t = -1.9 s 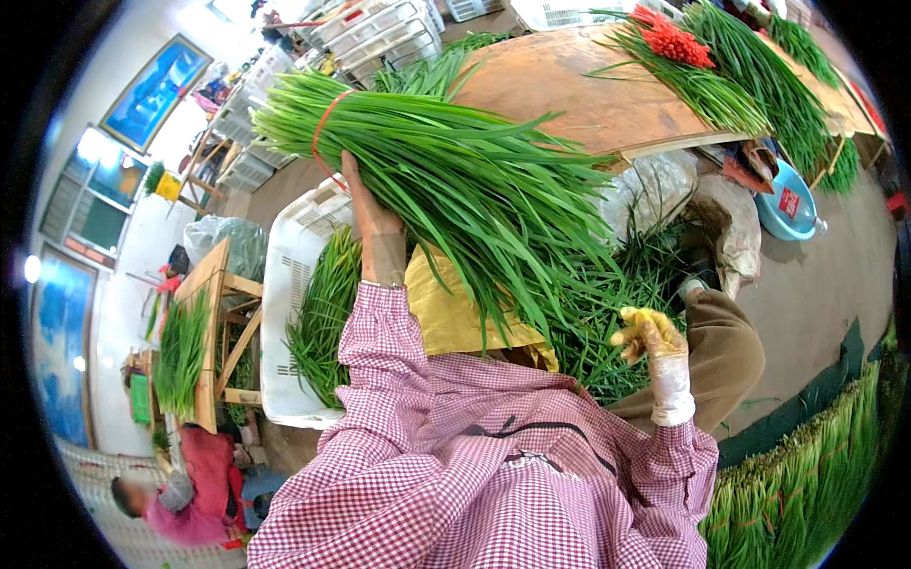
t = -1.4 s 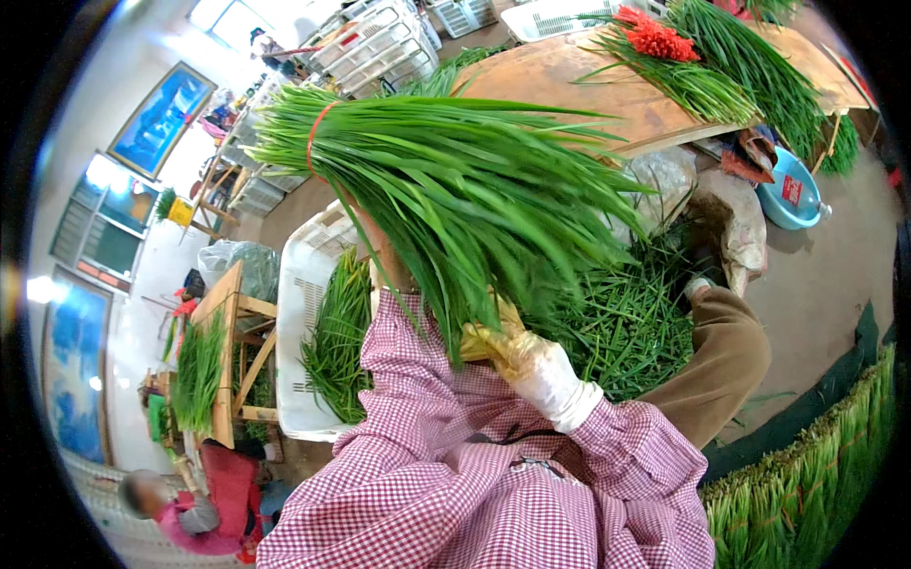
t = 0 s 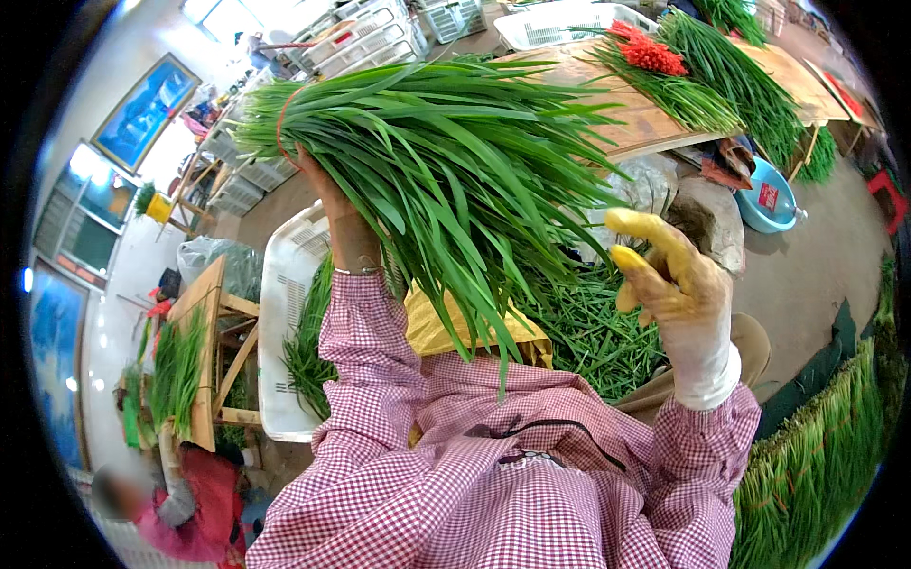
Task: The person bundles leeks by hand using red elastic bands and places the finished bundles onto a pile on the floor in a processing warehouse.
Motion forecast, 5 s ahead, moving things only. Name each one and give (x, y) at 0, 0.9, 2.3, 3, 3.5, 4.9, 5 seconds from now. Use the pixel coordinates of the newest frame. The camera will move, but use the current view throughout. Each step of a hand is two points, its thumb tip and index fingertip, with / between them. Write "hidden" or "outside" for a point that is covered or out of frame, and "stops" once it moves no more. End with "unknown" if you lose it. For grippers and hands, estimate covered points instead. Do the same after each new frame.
leek bundle tied with a red band: (424, 159) (461, 103) (555, 91) (725, 151) (820, 129) hidden hidden
left hand: (298, 141)/(332, 111) (336, 52)/(371, 36) (443, 38)/(479, 27) (717, 109)/(692, 79) (748, 298)/(724, 203) unknown
right hand: (620, 259)/(619, 225) (635, 285)/(620, 300) (710, 410)/(743, 371) (695, 297)/(732, 251) (765, 324)/(831, 270) unknown

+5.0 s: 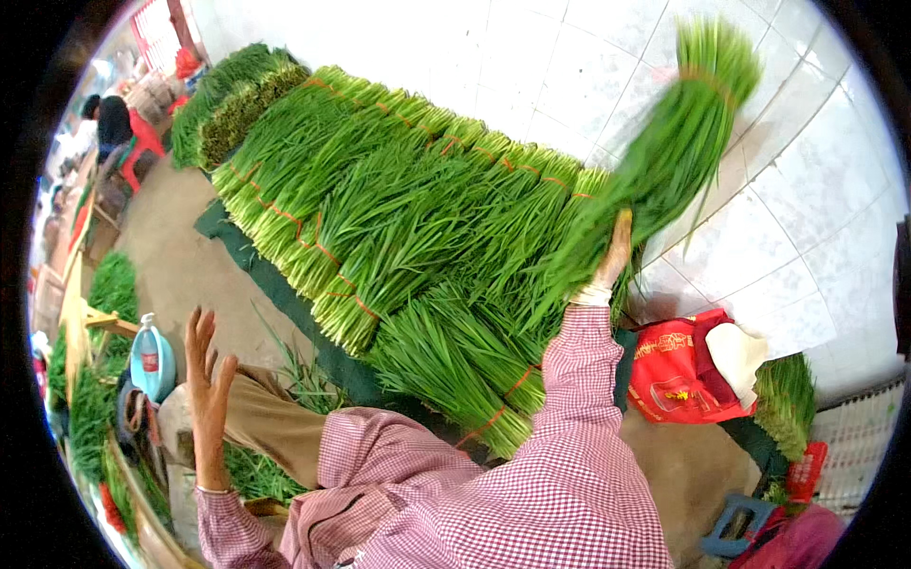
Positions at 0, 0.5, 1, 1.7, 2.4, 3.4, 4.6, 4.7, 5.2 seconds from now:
leek bundle tied with a red band: (658, 164) (624, 259) (613, 259) (613, 259) hidden hidden hidden hidden hidden
left hand: (233, 360)/(197, 313) (221, 409)/(198, 377) (215, 418)/(193, 389) (202, 449)/(186, 428) (248, 518)/(253, 517) unknown
right hand: (621, 221)/(603, 208) (606, 298)/(592, 296) (621, 292)/(601, 284) (432, 391)/(423, 412) (233, 493)/(248, 500) outside outside outside outside

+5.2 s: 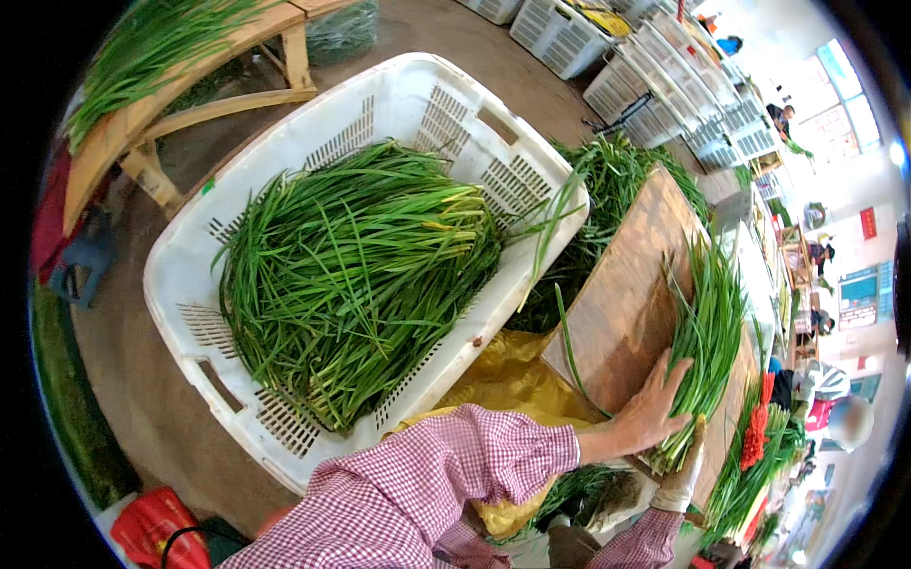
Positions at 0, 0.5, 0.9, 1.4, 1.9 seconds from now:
loose bunch of leeks: (705, 349) (682, 360) (677, 365) (660, 379) (654, 383)
left hand: (683, 416)/(681, 352) (668, 408)/(650, 349) (676, 433)/(664, 375) (614, 410)/(617, 401) (631, 456)/(610, 407)
right hand: (702, 427)/(690, 411) (699, 420)/(687, 402) (686, 431)/(675, 412) (673, 467)/(661, 450) (621, 468)/(624, 448)

